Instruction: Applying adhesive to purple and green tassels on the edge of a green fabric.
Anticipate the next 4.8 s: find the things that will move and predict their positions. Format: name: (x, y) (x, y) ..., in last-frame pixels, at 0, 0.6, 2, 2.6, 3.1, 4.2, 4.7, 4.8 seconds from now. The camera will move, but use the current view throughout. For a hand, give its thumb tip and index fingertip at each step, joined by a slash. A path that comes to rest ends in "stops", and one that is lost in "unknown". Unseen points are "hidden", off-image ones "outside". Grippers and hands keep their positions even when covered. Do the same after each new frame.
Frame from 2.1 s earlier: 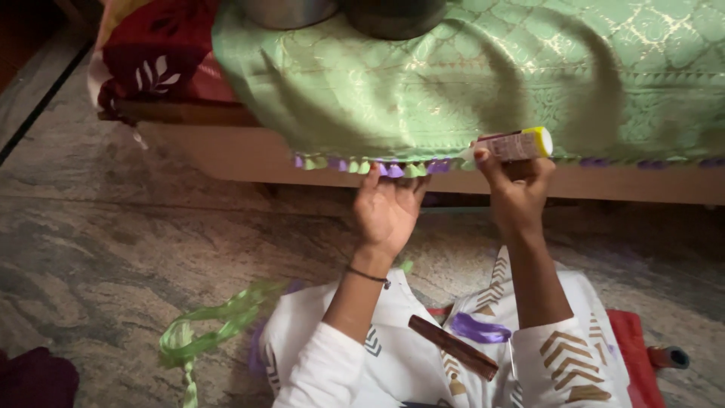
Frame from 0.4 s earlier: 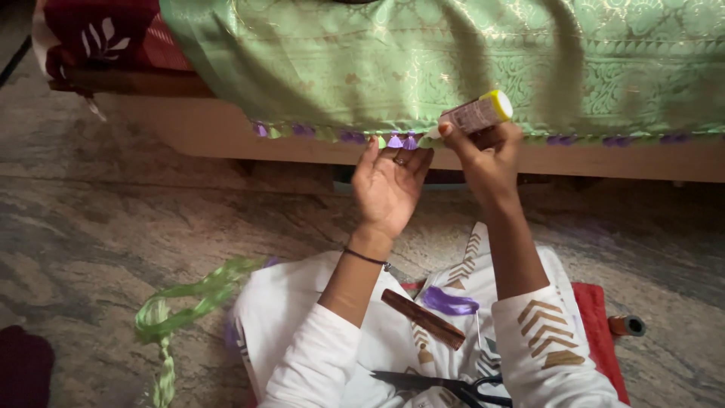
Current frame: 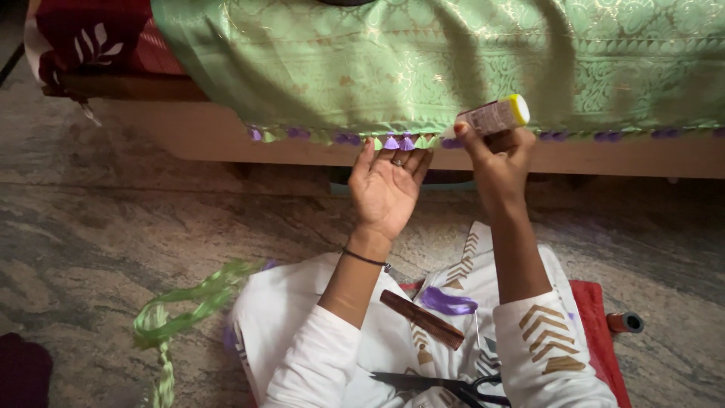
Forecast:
white glue bottle with yellow base: (492, 117) (501, 123) (520, 130) (548, 139) (517, 145) (531, 152) (552, 154) (561, 155)
green brocade fabric with tassels: (439, 62) (446, 57) (461, 59) (473, 60) (463, 58) (473, 56) (479, 59) (479, 58)
left hand: (366, 141)/(397, 128) (366, 141)/(396, 131) (371, 144)/(402, 133) (396, 138)/(416, 123) (414, 142)/(463, 133) (414, 149)/(459, 136) (420, 148)/(469, 136) (419, 148)/(468, 136)
right hand: (462, 125)/(465, 123) (467, 129)/(474, 128) (488, 130)/(496, 128) (517, 140)/(523, 141) (490, 154)/(486, 146) (501, 156)/(500, 147) (522, 156)/(521, 148) (528, 156)/(530, 147)

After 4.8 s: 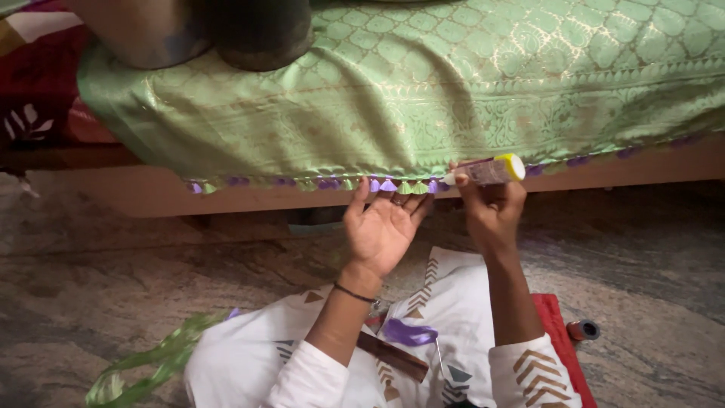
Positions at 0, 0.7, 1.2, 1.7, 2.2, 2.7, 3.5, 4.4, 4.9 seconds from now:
white glue bottle with yellow base: (488, 171) (503, 175) (494, 178) (524, 181) (503, 173) (525, 164) (525, 158) (515, 152) (530, 154)
green brocade fabric with tassels: (402, 93) (403, 89) (396, 94) (393, 89) (388, 83) (390, 86) (392, 93) stops
left hand: (360, 179)/(405, 162) (355, 183)/(405, 161) (353, 183)/(402, 164) (380, 181)/(409, 175) (402, 187)/(437, 178) (403, 178)/(436, 170) (396, 172)/(429, 161) (396, 169)/(434, 159) (393, 169)/(428, 163)
right hand: (461, 175)/(462, 167) (476, 176)/(478, 169) (468, 179)/(471, 171) (497, 177)/(504, 171) (474, 179)/(476, 168) (498, 165)/(499, 159) (494, 162)/(499, 159) (487, 160)/(498, 155) (502, 156)/(506, 153)

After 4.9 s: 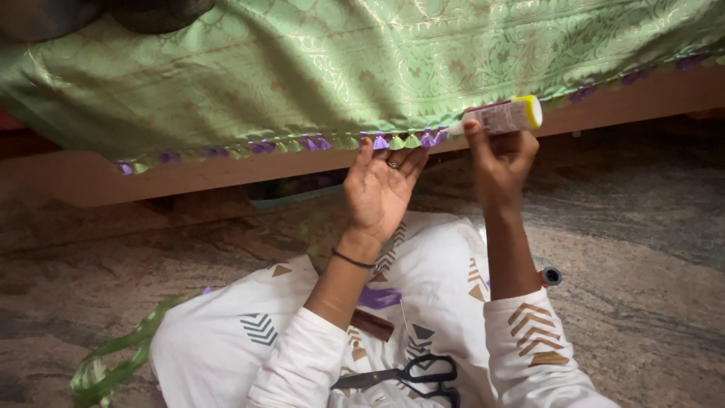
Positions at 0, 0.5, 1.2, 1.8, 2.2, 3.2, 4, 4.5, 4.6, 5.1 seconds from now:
white glue bottle with yellow base: (501, 118) (514, 120) (524, 119) (520, 119) (539, 125) (578, 130) (536, 151) (553, 154) stops
green brocade fabric with tassels: (360, 59) (365, 56) (372, 55) (374, 57) (371, 58) (374, 50) (377, 59) (385, 69) stops
left hand: (363, 143)/(399, 134) (366, 143)/(401, 134) (371, 147)/(405, 136) (372, 147)/(407, 136) (370, 153)/(402, 148) (386, 155)/(398, 143) (402, 154)/(456, 138) (402, 159)/(450, 139) stops
right hand: (474, 121)/(478, 118) (485, 122)/(490, 118) (496, 121)/(502, 118) (489, 121)/(492, 121) (516, 125)/(537, 122) (550, 127)/(548, 122) (502, 157)/(503, 145) (518, 156)/(519, 145) stops

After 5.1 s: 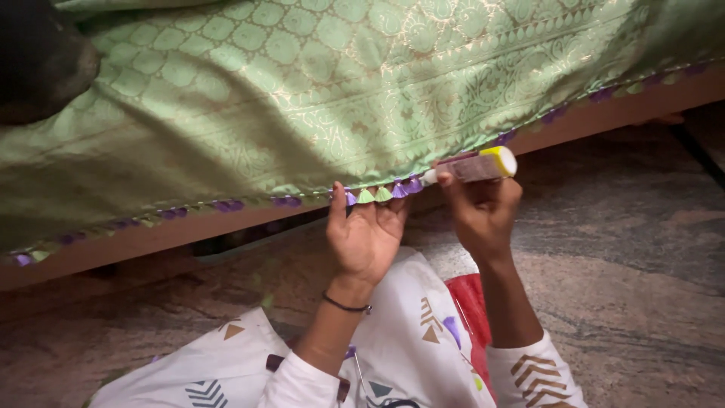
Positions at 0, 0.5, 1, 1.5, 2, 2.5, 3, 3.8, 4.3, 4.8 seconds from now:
white glue bottle with yellow base: (475, 167) (482, 162) (492, 162) (493, 163) (517, 163) (529, 163) (529, 161) (541, 157) stops
green brocade fabric with tassels: (312, 96) (314, 94) (319, 91) (317, 94) (321, 94) (323, 94) (328, 94) stops
right hand: (445, 172)/(450, 161) (453, 168)/(456, 159) (461, 166)/(467, 157) (463, 168)/(469, 153) (487, 163)/(496, 152) (500, 161)/(513, 155) (501, 160)/(509, 154) (513, 152)/(524, 149) stops

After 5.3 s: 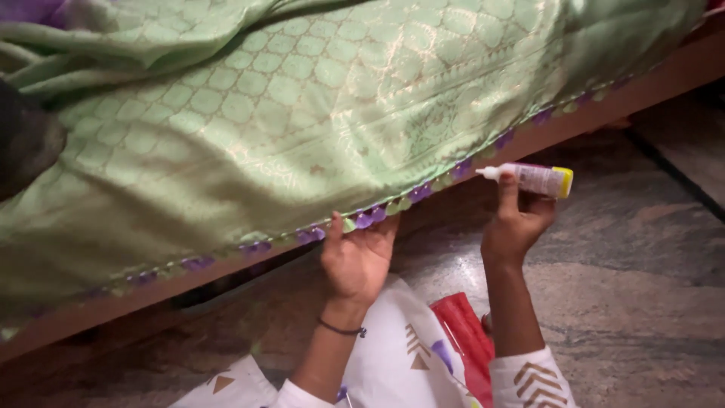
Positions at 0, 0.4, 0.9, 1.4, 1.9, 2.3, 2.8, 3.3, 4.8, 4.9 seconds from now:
white glue bottle with yellow base: (534, 179) (635, 238) (584, 184) (518, 165) (511, 160) (534, 148) (521, 149) (540, 143) (562, 141) (559, 141)
green brocade fabric with tassels: (289, 130) (296, 124) (277, 121) (283, 124) (282, 122) (284, 119) (277, 120) (274, 123) (284, 119) (287, 121)
left hand: (333, 213)/(364, 186) (403, 195)/(423, 179) (446, 202)/(447, 177) (419, 197)/(435, 178) (417, 191)/(436, 175) (419, 183)/(443, 169) (422, 182)/(444, 167) (425, 182)/(439, 168) (419, 188)/(443, 173) (421, 188)/(446, 172)
right hand: (509, 174)/(522, 173) (616, 223)/(617, 220) (560, 174)/(558, 168) (495, 171)/(487, 157) (486, 167)/(476, 155) (506, 153)/(495, 143) (498, 156)/(486, 148) (514, 144)/(503, 136) (533, 140)/(527, 132) (534, 142)/(530, 133)

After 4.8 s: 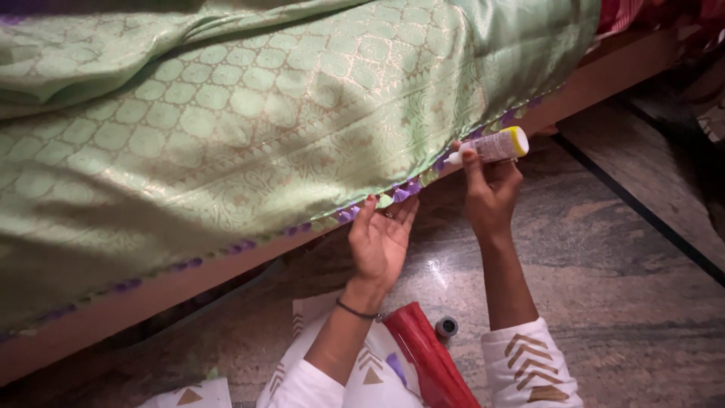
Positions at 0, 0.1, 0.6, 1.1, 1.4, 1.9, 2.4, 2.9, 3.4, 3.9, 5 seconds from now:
white glue bottle with yellow base: (494, 146) (492, 147) (503, 149) (502, 132) (456, 105) (391, 61) (378, 61) (408, 63) (395, 69) (420, 70) (438, 82)
green brocade fabric with tassels: (224, 138) (227, 140) (227, 141) (189, 135) (173, 137) (165, 130) (165, 131) (167, 127) (165, 130) (169, 128) (167, 135)
left hand: (368, 199)/(391, 182) (370, 198)/(393, 182) (367, 199)/(386, 180) (269, 136)/(256, 106) (248, 105)/(263, 88) (228, 99)/(242, 72) (230, 94)/(245, 68) (228, 97)/(240, 71) (229, 98)/(241, 70) (230, 96)/(241, 72) (235, 99)/(253, 72)
right hand: (469, 147)/(464, 140) (470, 149)/(466, 140) (478, 151)/(476, 144) (489, 133)/(480, 127) (443, 109)/(441, 102) (365, 74)/(361, 70) (353, 74)/(348, 73) (382, 74)/(381, 72) (371, 81)/(367, 79) (395, 81)/(393, 81) (412, 92)/(409, 91)

